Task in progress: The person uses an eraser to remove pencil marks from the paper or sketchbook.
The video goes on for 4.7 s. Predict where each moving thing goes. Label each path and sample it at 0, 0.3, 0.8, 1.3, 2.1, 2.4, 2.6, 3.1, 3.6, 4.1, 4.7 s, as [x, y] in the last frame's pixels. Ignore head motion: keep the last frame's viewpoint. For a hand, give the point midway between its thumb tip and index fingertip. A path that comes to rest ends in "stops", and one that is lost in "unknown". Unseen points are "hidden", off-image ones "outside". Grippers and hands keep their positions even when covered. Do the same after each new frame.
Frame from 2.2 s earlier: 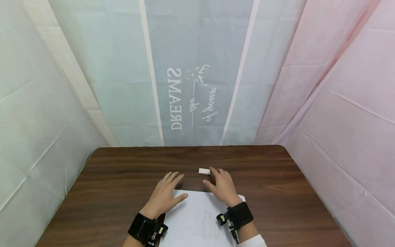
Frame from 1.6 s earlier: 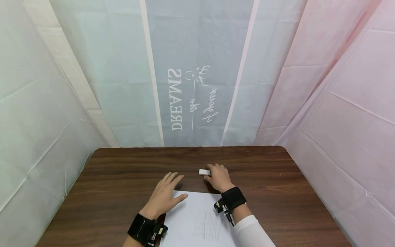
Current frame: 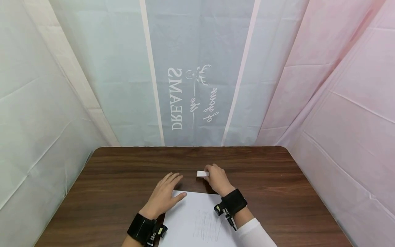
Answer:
white eraser: [202, 174] [202, 176] [199, 179] [197, 181] [194, 183] [195, 184] [194, 185] [193, 185] [195, 187] stops
left hand: [186, 187] [186, 186] [187, 183] [188, 183] [190, 186] [192, 187] stops
right hand: [207, 177] [206, 178] [204, 182] [201, 185] [198, 188] stops

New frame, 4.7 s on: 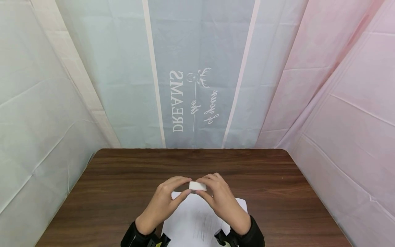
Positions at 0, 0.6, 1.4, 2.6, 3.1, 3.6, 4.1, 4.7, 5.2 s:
white eraser: [197, 186] [201, 182] [201, 182] [201, 182] [201, 181] [202, 181] [204, 179] [204, 178] [206, 177]
white paper sheet with pencil marks: [203, 224] [203, 224] [203, 224] [204, 223] [203, 222] [202, 220] [200, 217] [200, 215] [200, 213]
left hand: [194, 188] [194, 191] [195, 204] [192, 213] [191, 213] [190, 211] [188, 209] unknown
right hand: [197, 191] [202, 187] [202, 187] [202, 187] [202, 186] [202, 185] [204, 183] [205, 182] [206, 179]

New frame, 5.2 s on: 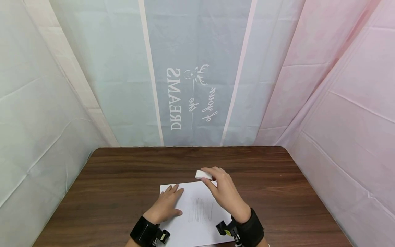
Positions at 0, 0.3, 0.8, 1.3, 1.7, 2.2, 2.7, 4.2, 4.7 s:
white eraser: [204, 175] [204, 175] [201, 177] [201, 177] [200, 179] [196, 182] [193, 187] [190, 195] [190, 195]
right hand: [204, 178] [204, 178] [201, 180] [201, 180] [200, 181] [194, 185] [191, 190] [188, 198] [189, 198]

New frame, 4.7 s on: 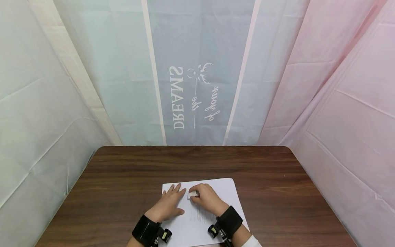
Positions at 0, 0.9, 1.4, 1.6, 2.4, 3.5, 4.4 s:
right hand: [192, 197] [193, 198] [194, 198] [194, 198] [196, 198] [198, 198] [199, 198]

